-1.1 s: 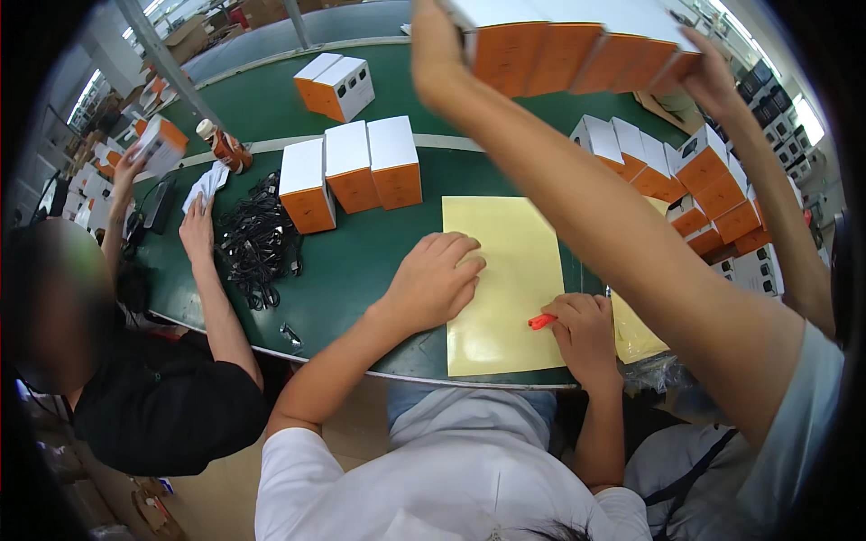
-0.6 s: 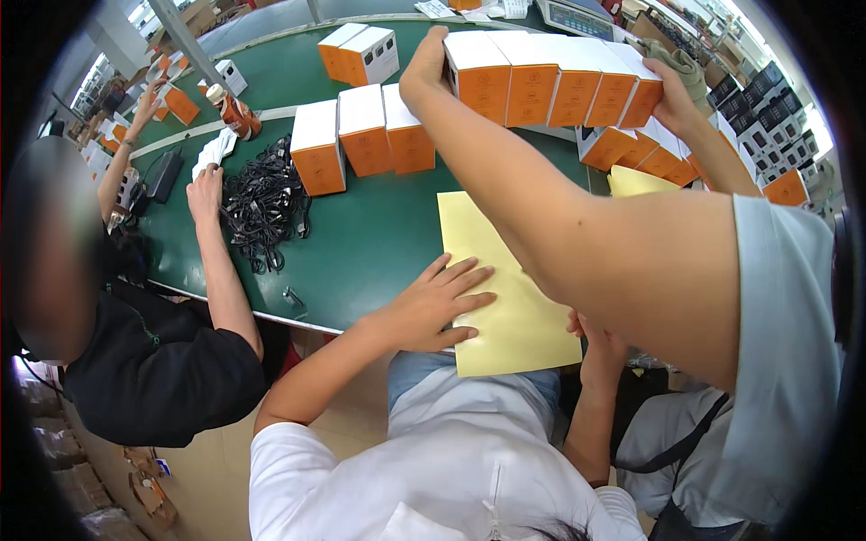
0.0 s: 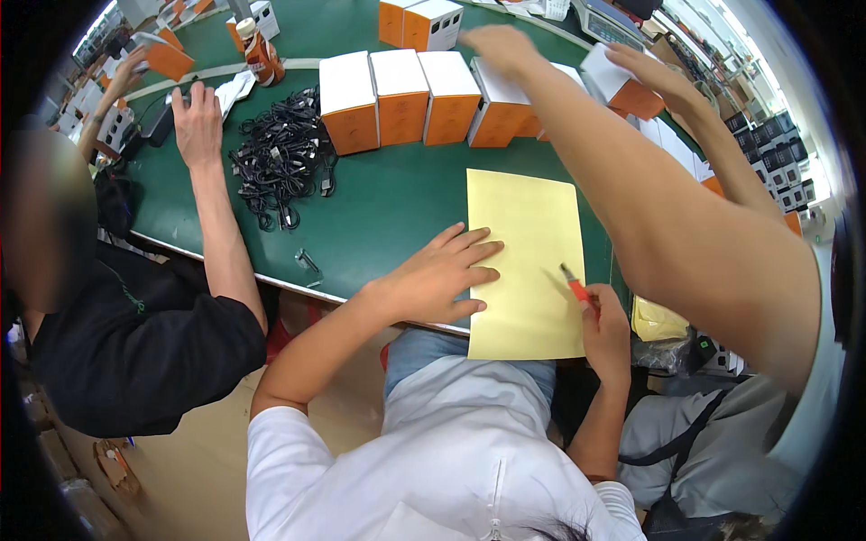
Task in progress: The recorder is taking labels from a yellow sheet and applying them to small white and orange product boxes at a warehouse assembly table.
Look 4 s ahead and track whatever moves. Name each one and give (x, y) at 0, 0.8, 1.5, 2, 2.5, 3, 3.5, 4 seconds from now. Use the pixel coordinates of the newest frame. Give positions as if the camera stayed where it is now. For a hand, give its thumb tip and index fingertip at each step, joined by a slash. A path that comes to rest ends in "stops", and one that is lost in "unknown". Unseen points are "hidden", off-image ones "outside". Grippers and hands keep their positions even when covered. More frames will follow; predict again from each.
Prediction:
yellow label sheet: (525, 265) (532, 254) (559, 264) stops
red utility knife: (576, 287) (580, 276) (568, 302) (578, 318) (574, 304) (560, 286) (571, 301) (578, 301)
white and orange product box: (621, 81) (621, 81) (621, 81) (643, 120) (545, 79) (435, 186) (441, 189) (447, 180)
white and orange product box: (683, 64) (683, 64) (558, 144) (569, 129) stops
left hand: (482, 308)/(496, 276) (514, 236)/(517, 216) (547, 163)/(567, 109) (608, 163)/(610, 71) (567, 148)/(563, 63) (457, 255)/(446, 162) (447, 235)/(491, 178) (427, 197)/(477, 142)
right hand: (584, 305)/(585, 293) (583, 279)/(577, 269) (573, 318)/(573, 296) (580, 332)/(578, 310) (581, 321)/(580, 299) (563, 302)/(568, 280) (576, 311)/(578, 290) (584, 311)/(585, 290)

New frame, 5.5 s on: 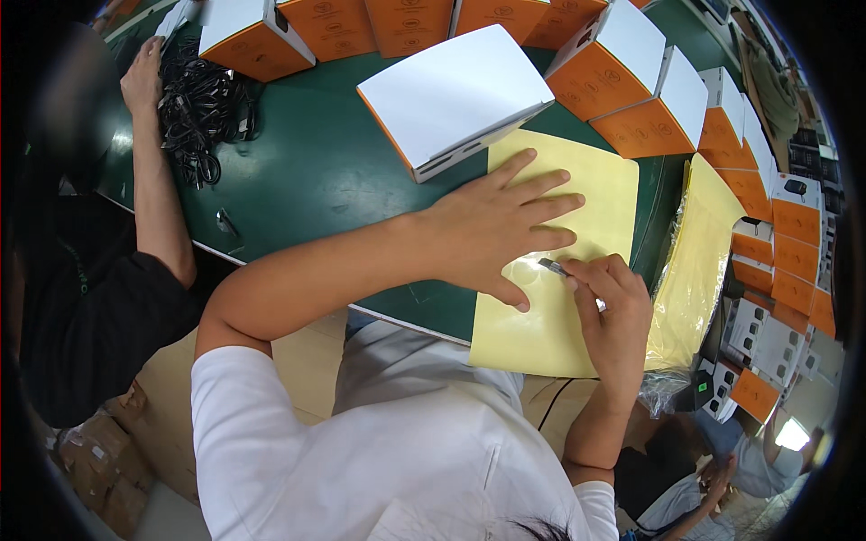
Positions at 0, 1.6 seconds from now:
red utility knife: (568, 275) (629, 290)
right hand: (579, 283)/(571, 263) (603, 283)/(622, 287)

